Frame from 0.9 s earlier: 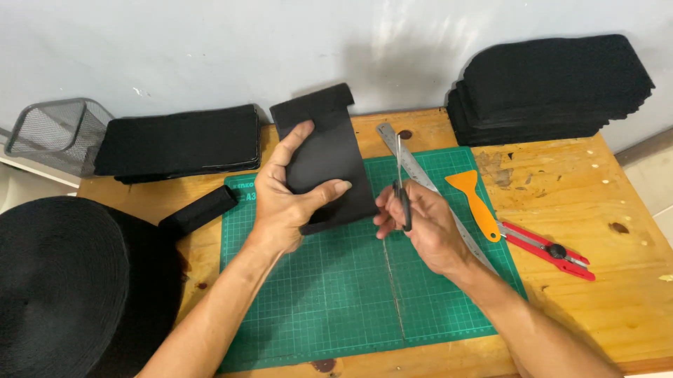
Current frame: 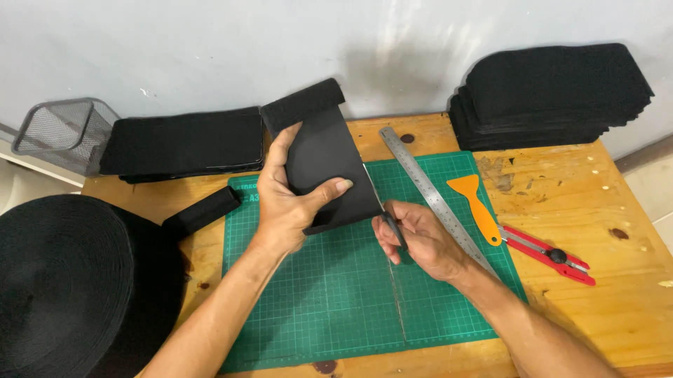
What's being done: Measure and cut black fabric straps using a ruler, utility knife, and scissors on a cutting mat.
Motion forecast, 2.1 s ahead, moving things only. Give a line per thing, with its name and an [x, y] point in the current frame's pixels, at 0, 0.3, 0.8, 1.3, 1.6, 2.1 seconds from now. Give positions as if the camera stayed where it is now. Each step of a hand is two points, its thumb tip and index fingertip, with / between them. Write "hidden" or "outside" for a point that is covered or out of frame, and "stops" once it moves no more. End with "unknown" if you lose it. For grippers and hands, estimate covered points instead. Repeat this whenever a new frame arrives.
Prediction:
left hand: [349, 184]/[299, 122] [351, 185]/[302, 122] [356, 190]/[314, 130] [360, 193]/[322, 134] stops

